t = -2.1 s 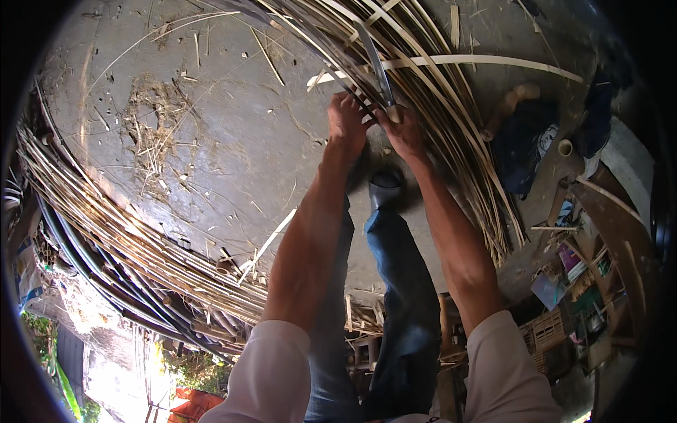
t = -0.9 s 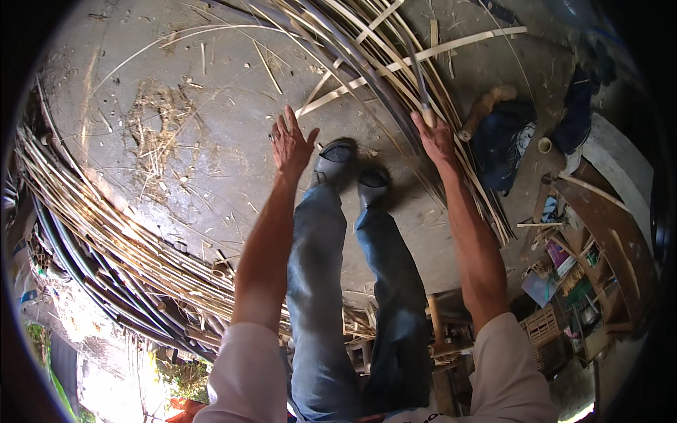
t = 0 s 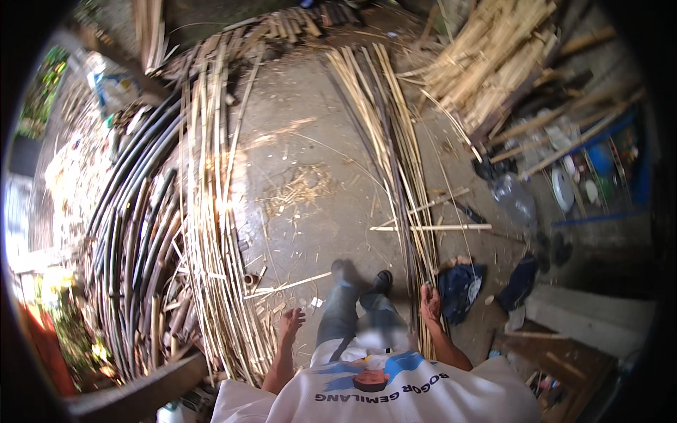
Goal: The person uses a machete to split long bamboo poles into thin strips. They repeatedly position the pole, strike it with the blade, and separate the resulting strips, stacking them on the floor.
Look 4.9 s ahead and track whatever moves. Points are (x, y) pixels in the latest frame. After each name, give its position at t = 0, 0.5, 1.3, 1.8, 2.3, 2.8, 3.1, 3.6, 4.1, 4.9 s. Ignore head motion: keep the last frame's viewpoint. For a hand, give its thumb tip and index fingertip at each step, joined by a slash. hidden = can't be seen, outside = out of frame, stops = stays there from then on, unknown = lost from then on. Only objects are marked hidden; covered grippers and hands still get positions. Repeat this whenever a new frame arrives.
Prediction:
machete with wooden handle: (426, 277) (383, 274) (253, 288) (232, 290) (219, 278) (206, 251) (219, 240) (230, 249) (236, 255) (227, 244)
long bamboo slat: (241, 111) (241, 111) (241, 111) (241, 111) (241, 111) (241, 111) (241, 111) (241, 111) (228, 226) (228, 237)
left hand: (298, 310)/(301, 312) (301, 351)/(307, 349) (286, 382)/(290, 380) (230, 369)/(235, 366) (227, 350)/(231, 348) (206, 338)/(210, 337) (222, 337)/(229, 336) (237, 303)/(239, 306) (241, 297)/(241, 300) (221, 319)/(231, 315)
right hand: (424, 289)/(424, 293) (384, 285)/(390, 287) (260, 304)/(270, 308) (240, 300)/(248, 304) (225, 292)/(233, 295) (205, 267)/(210, 267) (217, 248)/(221, 251) (230, 231)/(228, 237) (233, 236)/(230, 242) (226, 238)/(228, 232)

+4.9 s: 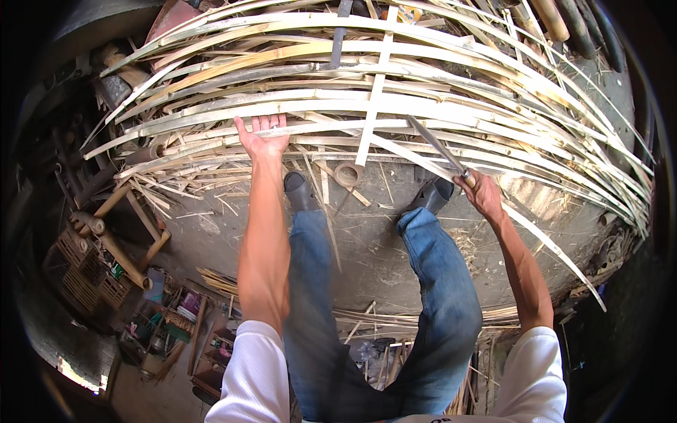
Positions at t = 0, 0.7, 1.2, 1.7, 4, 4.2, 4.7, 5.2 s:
machete with wooden handle: (442, 151) (500, 305) (486, 320) (359, 351) outside outside outside outside
long bamboo slat: (455, 178) (424, 269) (450, 350) (495, 375) outside outside outside outside
left hand: (233, 114)/(256, 109) (297, 184)/(315, 184) (217, 247)/(225, 241) (90, 304)/(95, 282) outside outside outside outside
right hand: (456, 181)/(466, 179) (493, 313)/(500, 315) (483, 359)/(500, 336) (384, 375)/(403, 346) outside outside outside outside

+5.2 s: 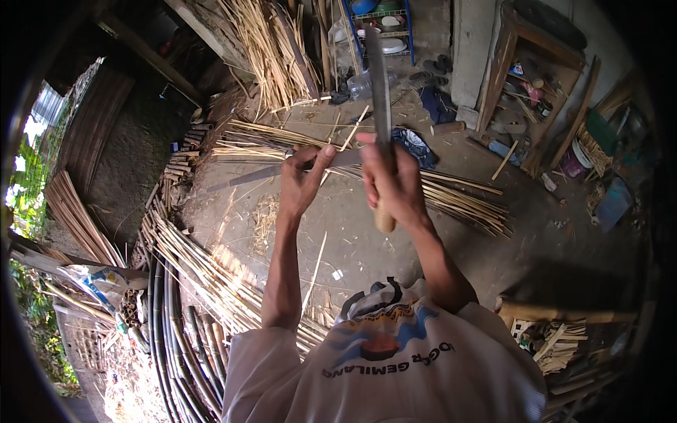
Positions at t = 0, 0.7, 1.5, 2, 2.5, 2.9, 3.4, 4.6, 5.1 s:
machete with wooden handle: (381, 116) (396, 129) (400, 145) (401, 149) (404, 148) (406, 145) (409, 142) (419, 157) (422, 161)
long bamboo slat: (296, 166) (324, 152) (331, 161) (334, 163) (336, 163) (337, 162) (347, 165) (349, 182) (349, 189)
left hand: (331, 151)/(329, 164) (359, 131)/(347, 155) (369, 147)/(355, 166) (371, 148)/(352, 170) (371, 148)/(355, 170) (373, 147)/(356, 167) (381, 151)/(372, 157) (396, 162)/(392, 168) (405, 178)/(394, 189)
right hand: (376, 148)/(361, 155) (409, 158)/(397, 181) (419, 164)/(394, 204) (419, 169)/(393, 208) (422, 168)/(399, 211) (421, 164)/(398, 207) (416, 164)/(388, 166) (424, 167)/(401, 180) (426, 180)/(407, 191)

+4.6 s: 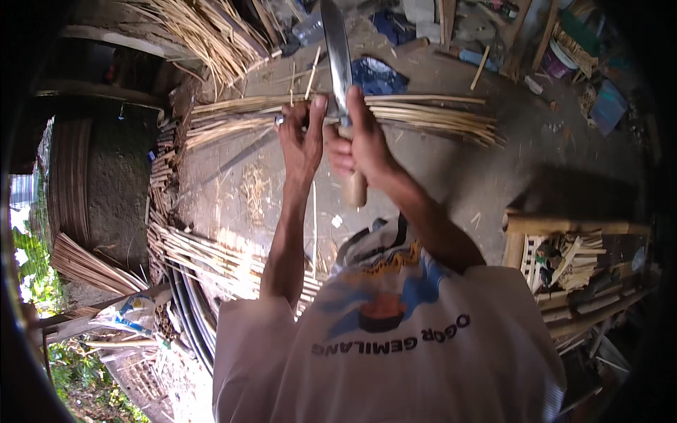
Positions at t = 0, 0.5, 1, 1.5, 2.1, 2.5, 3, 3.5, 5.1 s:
machete with wooden handle: (342, 79) (351, 83) (336, 86) (323, 83) (118, 186) (111, 328) (169, 330) (181, 345) hidden
long bamboo slat: (277, 133) (284, 139) (271, 126) (272, 121) (118, 171) (126, 316) (147, 355) (159, 373) (159, 367)
left hand: (320, 94)/(324, 101) (341, 108)/(337, 123) (312, 105)/(301, 120) (318, 96)/(304, 110) (132, 185)/(103, 174) (130, 336)/(116, 339) (131, 393)/(133, 398) (152, 416)/(155, 419) outside
right hand: (348, 89)/(331, 112) (360, 103)/(346, 121) (321, 127)/(322, 122) (319, 125)/(325, 128) (157, 230)/(185, 234) (170, 372)/(191, 371) (193, 316)/(194, 298) (198, 323)/(191, 309) (89, 338)/(82, 323)

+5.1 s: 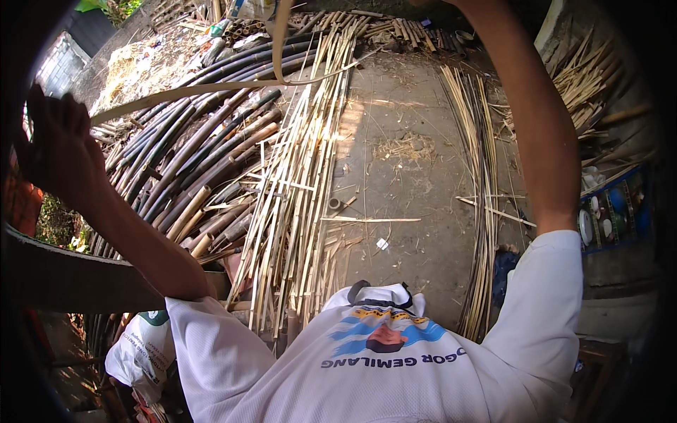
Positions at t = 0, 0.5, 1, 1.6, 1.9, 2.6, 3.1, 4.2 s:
machete with wooden handle: hidden (216, 55) (278, 97) (307, 66) (308, 82) (293, 56) outside outside
long bamboo slat: (270, 84) (275, 75) (279, 68) (282, 56) (296, 66) (288, 46) (344, 45) outside
right hand: outside (273, 66)/(288, 66) (322, 103)/(327, 103) (324, 89)/(333, 93) (333, 108)/(343, 112) (321, 75)/(310, 48) outside outside

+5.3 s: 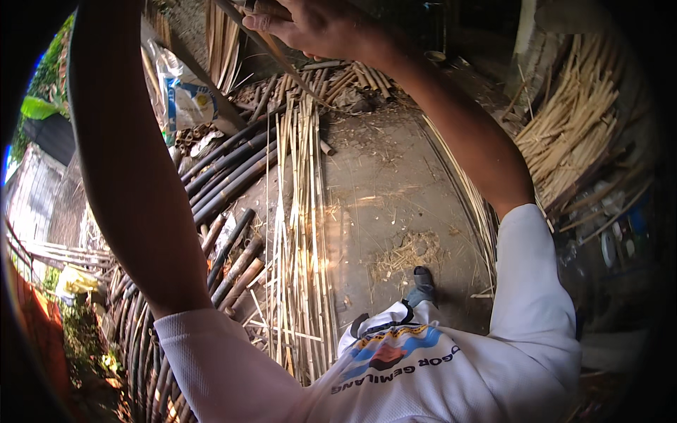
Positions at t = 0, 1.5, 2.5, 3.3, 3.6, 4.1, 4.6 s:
machete with wooden handle: (254, 8) outside outside hidden hidden (429, 51) (414, 39)
long bamboo slat: (277, 53) (348, 0) (330, 8) outside (444, 24) (434, 66) (415, 74)
right hand: (247, 25)/(265, 16) outside (345, 2)/(349, 1) outside outside (444, 58)/(444, 71) (422, 56)/(426, 67)

